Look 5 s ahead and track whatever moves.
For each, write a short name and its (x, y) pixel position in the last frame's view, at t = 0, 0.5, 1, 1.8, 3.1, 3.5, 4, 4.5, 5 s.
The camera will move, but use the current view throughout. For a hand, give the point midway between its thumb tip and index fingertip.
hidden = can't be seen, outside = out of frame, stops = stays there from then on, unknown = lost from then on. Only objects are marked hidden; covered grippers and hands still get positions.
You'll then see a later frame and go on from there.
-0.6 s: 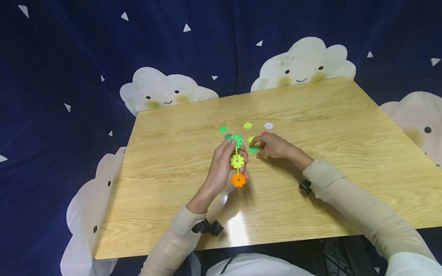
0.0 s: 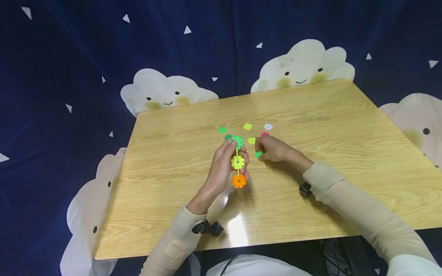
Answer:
green snowflake disc: (258, 154) (261, 154) (258, 159) (251, 151) (248, 138) stops
right hand: (260, 156) (260, 157) (258, 164) (251, 156) (253, 141) (250, 142) stops

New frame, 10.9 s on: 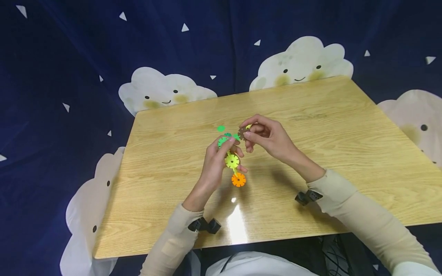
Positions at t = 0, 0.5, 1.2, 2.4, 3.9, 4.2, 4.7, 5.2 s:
chain of interlocking snowflake discs: (232, 161) (235, 162) (237, 161) (240, 171) (238, 170) (237, 168) (235, 168) (229, 167)
green snowflake disc: hidden hidden (237, 141) (234, 152) (230, 151) (229, 150) (226, 149) (221, 149)
brown snowflake disc: (243, 133) (243, 135) (243, 136) (238, 145) (236, 144) (234, 143) (232, 141) (227, 141)
left hand: (239, 141) (241, 142) (240, 140) (239, 148) (239, 145) (236, 145) (234, 144) (229, 144)
right hand: (245, 132) (245, 135) (245, 134) (237, 143) (266, 136) (268, 138) stops

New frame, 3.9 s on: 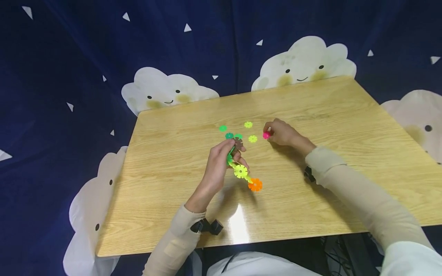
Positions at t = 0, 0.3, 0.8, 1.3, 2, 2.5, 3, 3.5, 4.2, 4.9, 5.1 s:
chain of interlocking snowflake discs: (240, 170) (238, 168) (237, 167) (231, 166) (221, 164) (224, 164) (226, 167) (227, 169) (227, 171) (227, 174) (227, 175)
green snowflake disc: (232, 151) (231, 150) (227, 149) (223, 149) (213, 146) (215, 147) (219, 150) (221, 151) (221, 153) stops
brown snowflake disc: (238, 144) (235, 143) (234, 141) (229, 141) (218, 139) (221, 140) (225, 142) (228, 144) (228, 146) (229, 150) (228, 151)
pink snowflake disc: (266, 135) (268, 138) (270, 138) (269, 136) (259, 130) (246, 130) (236, 133) (235, 134) (233, 137) (234, 141) (234, 141)
left hand: (241, 145) (238, 144) (235, 144) (230, 143) (217, 141) (222, 141) (226, 144) (228, 145) (229, 147) stops
right hand: (268, 136) (270, 138) (270, 137) (268, 140) (259, 132) (248, 129) (240, 133) (238, 135) (237, 137) (238, 141) (239, 142)

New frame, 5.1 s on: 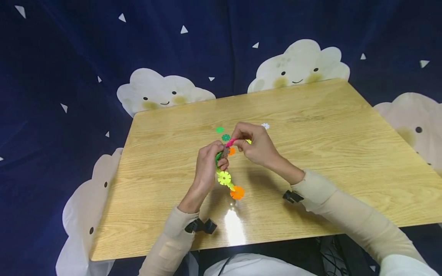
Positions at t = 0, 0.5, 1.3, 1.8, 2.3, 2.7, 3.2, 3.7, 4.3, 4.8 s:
chain of interlocking snowflake discs: (224, 176) (224, 179) (234, 173) (232, 175) (230, 176) stops
yellow snowflake disc: (249, 141) (249, 141) (249, 141) (249, 141) (249, 141) (248, 140) (250, 144) (251, 146) (240, 153) (235, 145)
left hand: (225, 151) (227, 153) (230, 146) stops
right hand: (235, 143) (237, 144) (233, 138) (228, 139) (243, 132) (250, 139) (252, 145) (252, 148) (243, 157) (237, 149)

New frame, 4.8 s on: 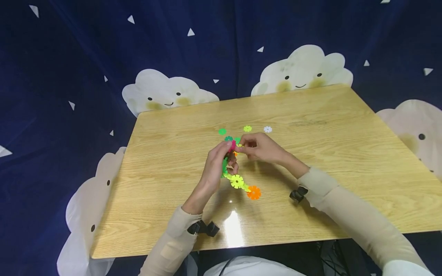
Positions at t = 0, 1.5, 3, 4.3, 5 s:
pink snowflake disc: (233, 145) (235, 147) (231, 150) (222, 155) (219, 153)
yellow snowflake disc: (240, 146) (239, 140) (234, 140) (220, 145) (218, 142)
left hand: (236, 148) (239, 149) (234, 148) (223, 147) (220, 145)
right hand: (241, 151) (240, 136) (233, 136) (234, 136) (236, 152)

